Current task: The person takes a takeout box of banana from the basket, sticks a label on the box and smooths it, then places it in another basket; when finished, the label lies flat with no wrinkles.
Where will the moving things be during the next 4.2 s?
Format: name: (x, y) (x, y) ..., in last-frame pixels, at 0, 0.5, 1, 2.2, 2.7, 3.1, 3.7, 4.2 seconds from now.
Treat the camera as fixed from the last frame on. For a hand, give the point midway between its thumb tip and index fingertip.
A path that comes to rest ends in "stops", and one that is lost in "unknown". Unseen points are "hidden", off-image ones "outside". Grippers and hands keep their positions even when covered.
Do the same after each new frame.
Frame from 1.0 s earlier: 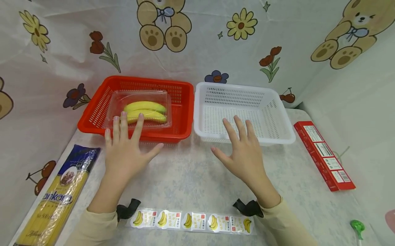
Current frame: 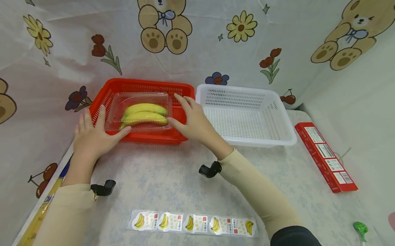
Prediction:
clear plastic box of bananas: (141, 112) (141, 112) (139, 112) (150, 97) (176, 95) (202, 102) (217, 117) (222, 131)
left hand: (116, 117) (109, 120) (107, 121) (108, 122) (107, 122) (107, 122) (110, 119) (157, 121)
right hand: (172, 106) (160, 103) (159, 104) (178, 86) (209, 87) (238, 98) (255, 113) (262, 129)

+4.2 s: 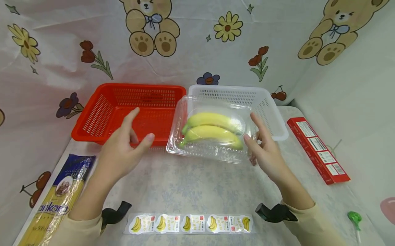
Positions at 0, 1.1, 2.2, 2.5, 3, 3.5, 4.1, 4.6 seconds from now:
clear plastic box of bananas: (212, 128) (208, 160) (212, 171) (216, 171) (228, 170) (232, 168) stops
left hand: (147, 122) (183, 164) (187, 177) (193, 175) (206, 171) (211, 168) (215, 170) (242, 215)
right hand: (251, 125) (243, 160) (243, 176) (247, 175) (258, 172) (264, 169) (268, 171) (270, 203)

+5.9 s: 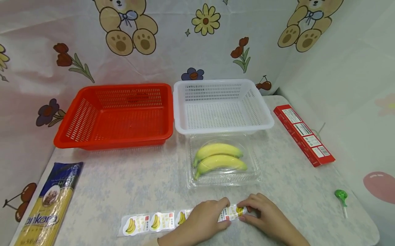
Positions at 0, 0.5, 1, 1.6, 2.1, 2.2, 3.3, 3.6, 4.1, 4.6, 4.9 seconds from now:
white banana label sticker: (234, 212) (233, 210) (233, 207) (235, 204) (229, 182) (228, 175) (225, 150) stops
left hand: (233, 218) (235, 216) (232, 208) (235, 204) (226, 178) (225, 172) (220, 153) (220, 155) (218, 156) (214, 158) (205, 157)
right hand: (242, 214) (241, 212) (242, 209) (246, 204) (242, 183) (241, 177) (232, 151) (233, 152) (234, 155) (239, 152) (253, 138)

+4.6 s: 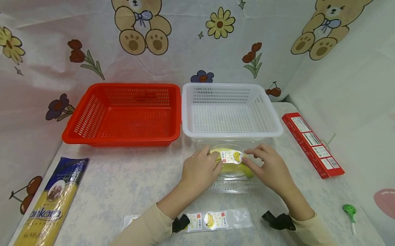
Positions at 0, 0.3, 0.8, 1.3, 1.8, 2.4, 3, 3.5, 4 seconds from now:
clear plastic box of bananas: (230, 166) (230, 166) (230, 166) (227, 169) (222, 177) (228, 170) (227, 123) (229, 100) (229, 104)
white banana label sticker: (231, 157) (232, 157) (232, 157) (230, 162) (226, 170) (233, 161) (230, 113) (231, 87) (229, 94)
left hand: (221, 163) (212, 161) (210, 161) (207, 167) (197, 174) (196, 164) (197, 116) (204, 90) (208, 94)
right hand: (247, 159) (262, 144) (273, 121) stops

